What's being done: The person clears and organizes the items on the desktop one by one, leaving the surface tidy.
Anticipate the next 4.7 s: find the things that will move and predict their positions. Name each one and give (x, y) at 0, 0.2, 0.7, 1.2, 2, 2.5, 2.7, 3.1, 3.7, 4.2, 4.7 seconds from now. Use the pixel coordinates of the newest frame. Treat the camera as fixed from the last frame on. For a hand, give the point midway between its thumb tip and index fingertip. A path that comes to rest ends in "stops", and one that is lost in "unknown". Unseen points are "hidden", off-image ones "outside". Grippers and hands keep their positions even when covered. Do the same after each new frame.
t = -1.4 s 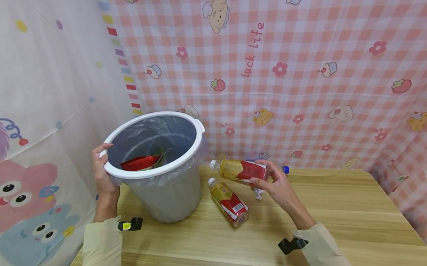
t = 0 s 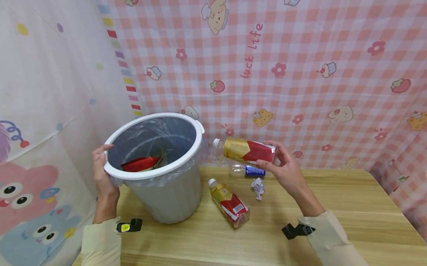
tea bottle with red and gold label and white cap: (246, 150) (247, 148) (248, 142) (246, 137) (229, 125) (213, 122) (206, 121) (197, 121) (184, 126) (174, 130) (168, 132)
right hand: (258, 150) (258, 149) (260, 143) (259, 138) (243, 127) (230, 122) (224, 119) (215, 118) (201, 122) (188, 124) (180, 126)

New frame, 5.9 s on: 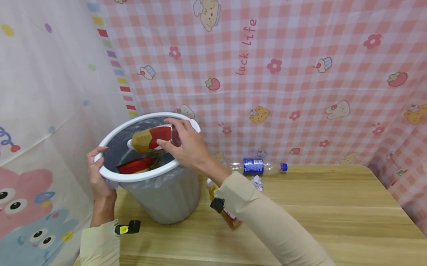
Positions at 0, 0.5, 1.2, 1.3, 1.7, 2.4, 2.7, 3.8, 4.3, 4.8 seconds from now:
tea bottle with red and gold label and white cap: (152, 139) (152, 142) (155, 151) (155, 151) (159, 150) stops
right hand: (163, 130) (164, 131) (166, 132) (167, 132) (167, 131) (169, 134) (174, 136) (205, 151) (215, 156) (222, 167)

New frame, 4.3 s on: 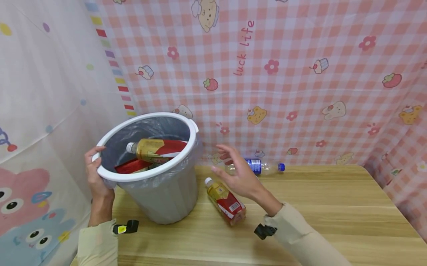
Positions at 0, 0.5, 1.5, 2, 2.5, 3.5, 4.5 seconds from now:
right hand: (213, 156) (220, 167) (224, 189) (225, 195) stops

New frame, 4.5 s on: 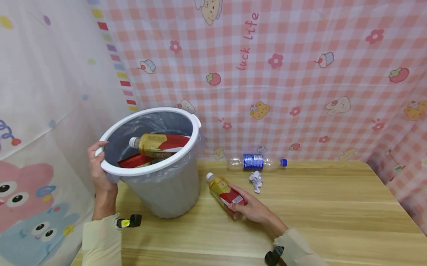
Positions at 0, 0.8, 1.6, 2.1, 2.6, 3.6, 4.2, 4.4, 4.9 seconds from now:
tea bottle with red and gold label and white cap: (227, 196) (228, 189) (232, 181) (232, 178) (232, 175) (234, 165) (236, 156) (236, 154) (237, 149)
right hand: (228, 192) (231, 187) (235, 180) (235, 177) (235, 175) (239, 163) (242, 155) (242, 154) (243, 149)

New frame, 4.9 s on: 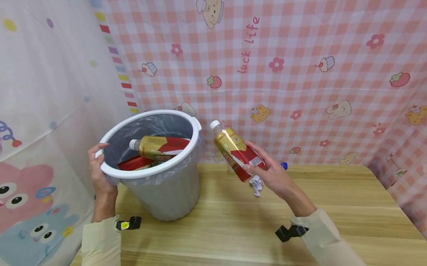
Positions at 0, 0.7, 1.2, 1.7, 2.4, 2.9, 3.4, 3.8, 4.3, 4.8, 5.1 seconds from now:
tea bottle with red and gold label and white cap: (237, 151) (236, 142) (233, 137) (229, 132) (216, 129) (207, 129) (201, 127) (192, 123) (181, 124) (172, 120) (169, 119)
right hand: (243, 152) (244, 143) (241, 139) (238, 135) (226, 131) (217, 131) (212, 128) (204, 124) (192, 123) (181, 120) (176, 117)

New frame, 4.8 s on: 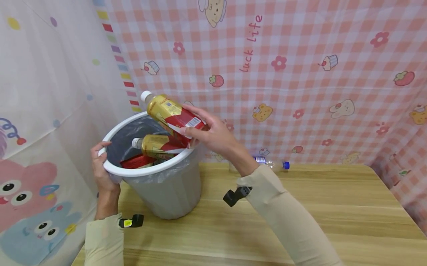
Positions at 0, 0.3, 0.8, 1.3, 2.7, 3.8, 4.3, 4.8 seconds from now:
tea bottle with red and gold label and white cap: (174, 119) (171, 118) (170, 117) (174, 129) (175, 137) stops
right hand: (183, 119) (178, 116) (175, 115) (175, 117) (202, 123) (251, 153) (255, 167) (252, 174)

